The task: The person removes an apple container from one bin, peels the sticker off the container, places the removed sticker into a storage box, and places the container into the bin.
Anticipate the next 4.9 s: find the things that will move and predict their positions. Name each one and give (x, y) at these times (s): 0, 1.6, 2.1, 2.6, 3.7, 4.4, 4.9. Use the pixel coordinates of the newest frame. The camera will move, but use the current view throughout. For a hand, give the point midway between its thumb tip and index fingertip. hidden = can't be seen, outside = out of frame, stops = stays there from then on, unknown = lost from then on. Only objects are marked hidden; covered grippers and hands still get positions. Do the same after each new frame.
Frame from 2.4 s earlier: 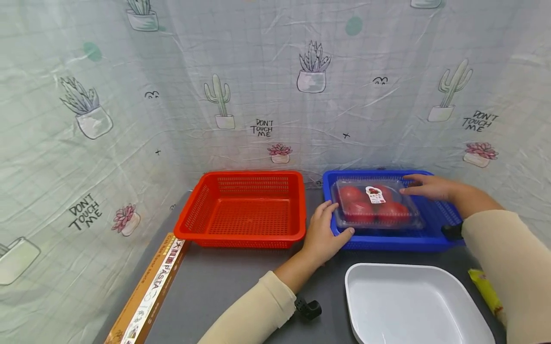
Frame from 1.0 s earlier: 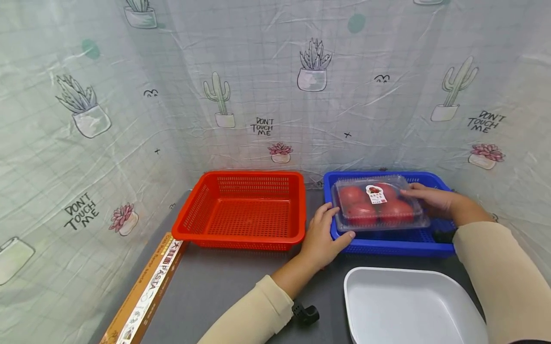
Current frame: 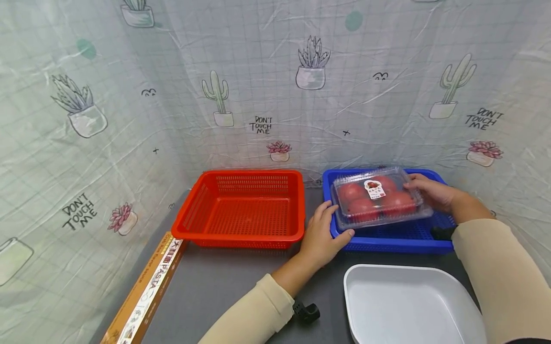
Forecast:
clear plastic container of red apples: (379, 199) hidden hidden hidden (307, 251) (247, 282) (224, 303)
white sticker with a red fruit picture: (375, 189) hidden hidden hidden (307, 234) (250, 264) (227, 286)

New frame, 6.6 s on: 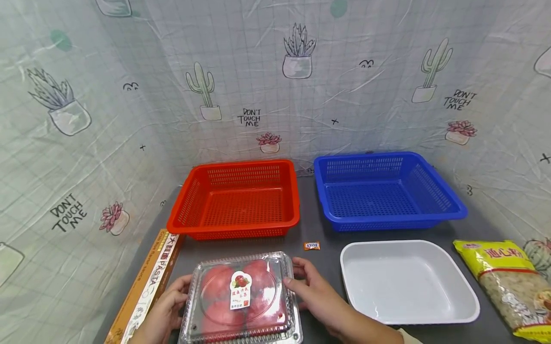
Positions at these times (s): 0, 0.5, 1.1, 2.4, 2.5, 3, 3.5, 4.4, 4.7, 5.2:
left hand: (193, 287) (190, 276) (206, 280) (220, 303) stops
right hand: (284, 271) (284, 270) (270, 282) (241, 293) (240, 294) (239, 295) (235, 283) stops

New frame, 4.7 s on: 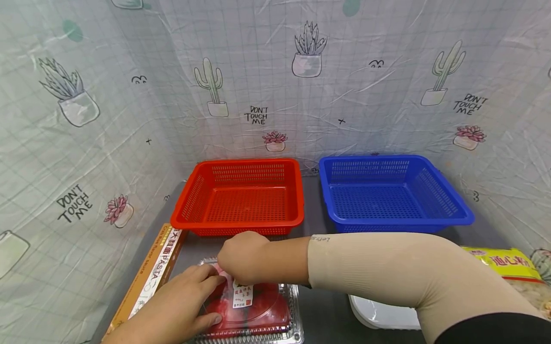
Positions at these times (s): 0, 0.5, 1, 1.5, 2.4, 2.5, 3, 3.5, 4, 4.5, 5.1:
white sticker with a red fruit picture: (243, 294) (243, 293) (243, 293) (243, 292) (242, 292) (243, 292) (242, 291) (235, 277) (293, 270) (357, 272) (394, 289)
right hand: (234, 277) (236, 278) (233, 277) (236, 277) (236, 278) (235, 277) (233, 278) (237, 274) (298, 255) (366, 260) (405, 282)

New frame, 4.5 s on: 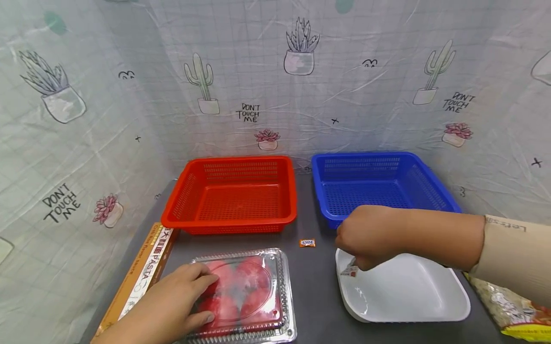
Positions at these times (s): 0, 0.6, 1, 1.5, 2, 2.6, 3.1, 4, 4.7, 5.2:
white sticker with a red fruit picture: (350, 269) (386, 284) (408, 300) (392, 290) (382, 284) (380, 285) stops
right hand: (358, 257) (396, 278) (415, 290) (398, 281) (379, 276) (373, 275) (370, 272) (350, 256) (314, 247) (297, 244)

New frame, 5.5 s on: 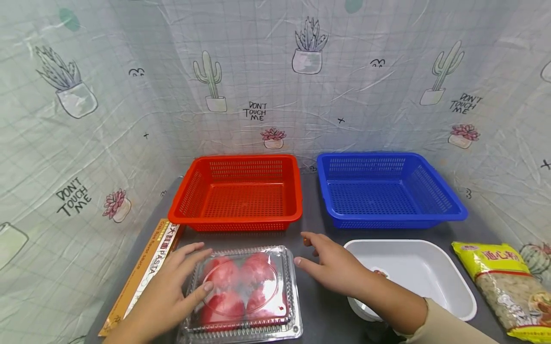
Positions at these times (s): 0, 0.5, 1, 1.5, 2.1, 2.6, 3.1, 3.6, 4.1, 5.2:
clear plastic container of red apples: (242, 293) (242, 293) (242, 293) (242, 293) (241, 293) (239, 294) (238, 295) (237, 296) (244, 293) (262, 248)
left hand: (211, 269) (207, 264) (202, 259) (201, 260) (202, 260) (204, 261) (200, 258) (189, 233) (183, 218) (182, 213)
right hand: (296, 246) (286, 249) (284, 256) (280, 255) (276, 261) (277, 265) (275, 266) (274, 266) (282, 262) (310, 213)

